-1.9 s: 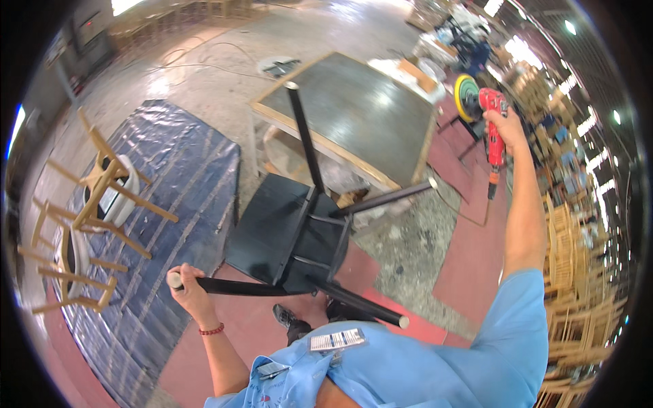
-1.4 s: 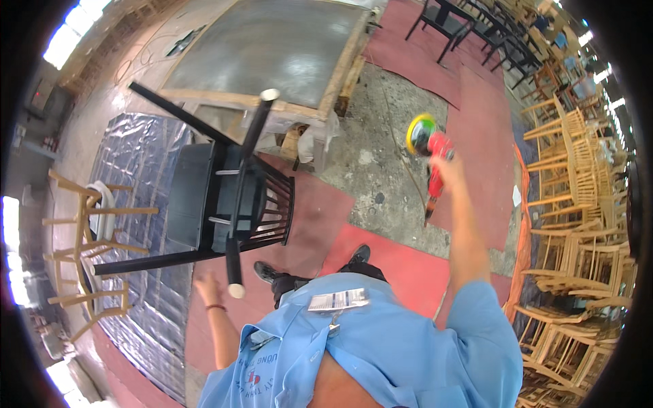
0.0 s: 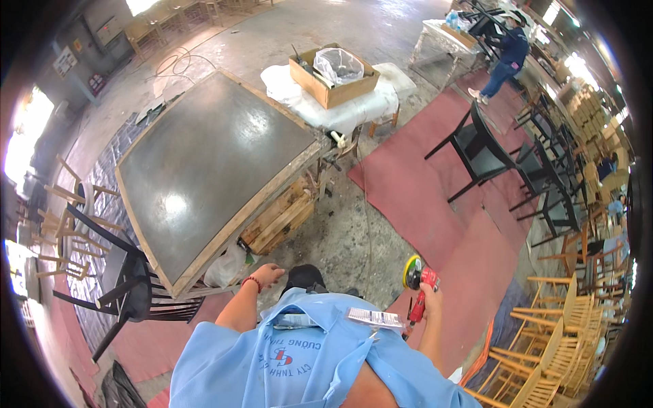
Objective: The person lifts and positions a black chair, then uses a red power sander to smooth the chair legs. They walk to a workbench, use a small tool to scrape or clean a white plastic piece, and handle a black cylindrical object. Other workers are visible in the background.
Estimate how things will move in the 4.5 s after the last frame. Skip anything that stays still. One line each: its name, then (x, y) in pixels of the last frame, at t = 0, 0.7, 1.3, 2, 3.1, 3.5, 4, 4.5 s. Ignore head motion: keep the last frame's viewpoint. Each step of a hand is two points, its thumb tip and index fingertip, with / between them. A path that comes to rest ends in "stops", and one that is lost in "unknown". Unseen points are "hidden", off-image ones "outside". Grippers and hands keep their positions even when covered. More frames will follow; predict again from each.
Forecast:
red power sander: (424, 285) (423, 102) (336, 66) (336, 83) (345, 67) stops
white-wrapped stick with black tip: (338, 140) (338, 140) (338, 140) (338, 140) (344, 138) (364, 127) (377, 130) (382, 152)
left hand: (283, 272)/(279, 273) (294, 191)/(293, 198) (327, 152)/(320, 160) (356, 175)/(353, 186) (343, 145)/(347, 147) (361, 138)/(371, 134) (373, 138)/(383, 134) (389, 154)/(382, 157)
right hand: (422, 285)/(424, 284) (418, 88)/(420, 91) (340, 47)/(338, 53) (337, 68)/(335, 74) (379, 133)/(374, 136) (365, 122)/(359, 127) (376, 122)/(370, 127) (384, 152)/(379, 152)

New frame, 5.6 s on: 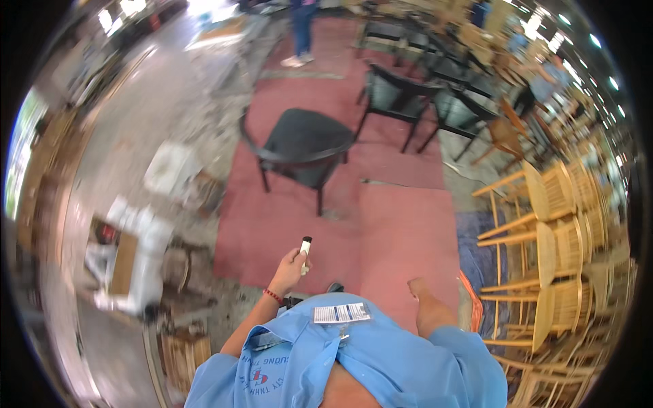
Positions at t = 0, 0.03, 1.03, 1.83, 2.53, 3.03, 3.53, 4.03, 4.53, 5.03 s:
white-wrapped stick with black tip: (304, 253) (316, 246) (379, 95) (353, 44) (346, 21) (356, 2) outside outside outside outside
left hand: (290, 259)/(296, 265) (309, 249)/(313, 256) (378, 93)/(380, 97) (352, 43)/(354, 46) (346, 20)/(346, 23) (356, 1)/(357, 4) outside outside outside outside
right hand: (399, 280)/(399, 283) (408, 283)/(408, 286) (435, 206)/(432, 207) (422, 60)/(421, 61) (390, 62)/(390, 64) (388, 23)/(388, 24) (370, 0)/(369, 3) outside (369, 1)/(369, 4) (368, 3)/(368, 6)

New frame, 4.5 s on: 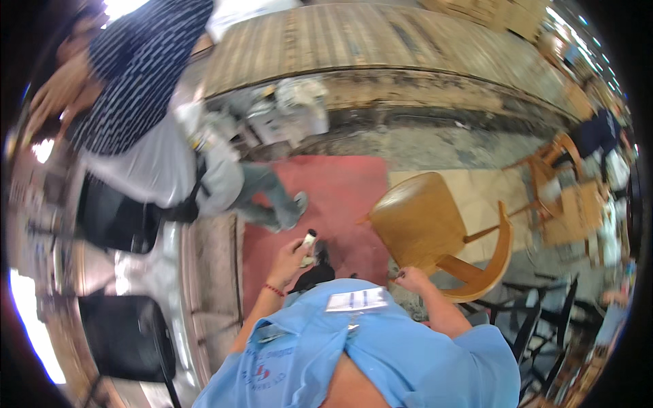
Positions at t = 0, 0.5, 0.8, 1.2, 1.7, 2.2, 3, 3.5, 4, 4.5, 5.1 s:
white-wrapped stick with black tip: (308, 245) (374, 130) (395, 89) (437, 82) (522, 127) (558, 174) (574, 174) (572, 177) (572, 182) stops
left hand: (308, 245)/(313, 244) (373, 129)/(373, 133) (396, 89)/(396, 95) (438, 80)/(437, 86) (521, 123)/(519, 128) (559, 172)/(556, 175) (576, 174)/(573, 177) (573, 177)/(570, 178) (574, 183)/(571, 184) stops
right hand: (398, 281)/(400, 276) (394, 292)/(395, 293) (414, 229)/(412, 232) (446, 194)/(443, 195) (478, 182)/(474, 186) (535, 224)/(531, 227) (587, 230)/(584, 232) (602, 216)/(600, 216) (594, 211)/(592, 211) (588, 211)/(587, 212) (587, 213)/(587, 213)

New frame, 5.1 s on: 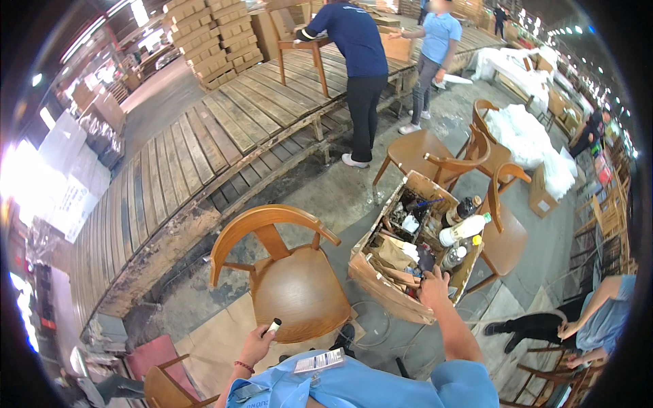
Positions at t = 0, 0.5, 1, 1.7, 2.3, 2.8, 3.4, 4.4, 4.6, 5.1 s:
white-wrapped stick with black tip: (273, 328) (250, 334) (161, 334) (134, 294) (114, 290) (110, 280) stops
slim metal utility knife: hidden (449, 276) (169, 320) (135, 298) (127, 271) (120, 266) (126, 269) (116, 275) stops
left hand: (274, 332)/(273, 330) (249, 339)/(253, 337) (153, 332)/(162, 322) (131, 296)/(137, 293) (112, 289)/(117, 290) (110, 281)/(112, 283) stops
right hand: (419, 294)/(423, 286) (452, 281)/(450, 281) (182, 326)/(183, 330) (143, 300)/(138, 295) (129, 272)/(131, 275) (121, 266)/(123, 270) (125, 269)/(128, 270) (116, 276)/(119, 275) (116, 279)/(117, 277) (117, 282)/(116, 279)

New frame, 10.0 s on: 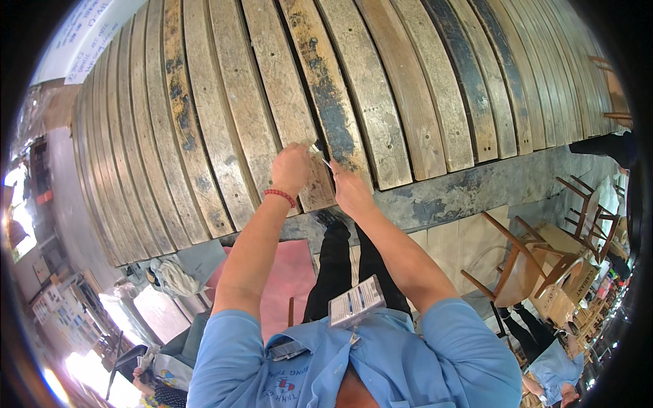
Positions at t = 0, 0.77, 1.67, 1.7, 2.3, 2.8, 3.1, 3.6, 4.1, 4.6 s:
white-wrapped stick with black tip: (314, 148) (310, 147) (312, 152) (311, 151) (312, 147) (308, 155) (306, 154) (305, 175) (321, 199) (319, 200)
slim metal utility knife: (328, 163) (324, 162) (325, 170) (325, 169) (330, 172) (329, 173) (326, 172) (334, 200) (335, 233) (320, 221)
left hand: (307, 154)/(306, 149) (307, 156)/(305, 144) (308, 156)/(307, 146) (307, 157)/(308, 146) (307, 151)/(306, 141) (306, 162)/(301, 151) (304, 162)/(300, 152) (302, 182)/(299, 172) (320, 210)/(315, 194) (315, 208)/(315, 195)
right hand: (337, 179)/(332, 160) (335, 182)/(331, 164) (332, 184)/(330, 172) (332, 184)/(331, 173) (335, 188)/(337, 177) (332, 189)/(333, 174) (330, 187)/(331, 173) (335, 207)/(336, 191) (331, 244)/(337, 232) (315, 236)/(324, 224)

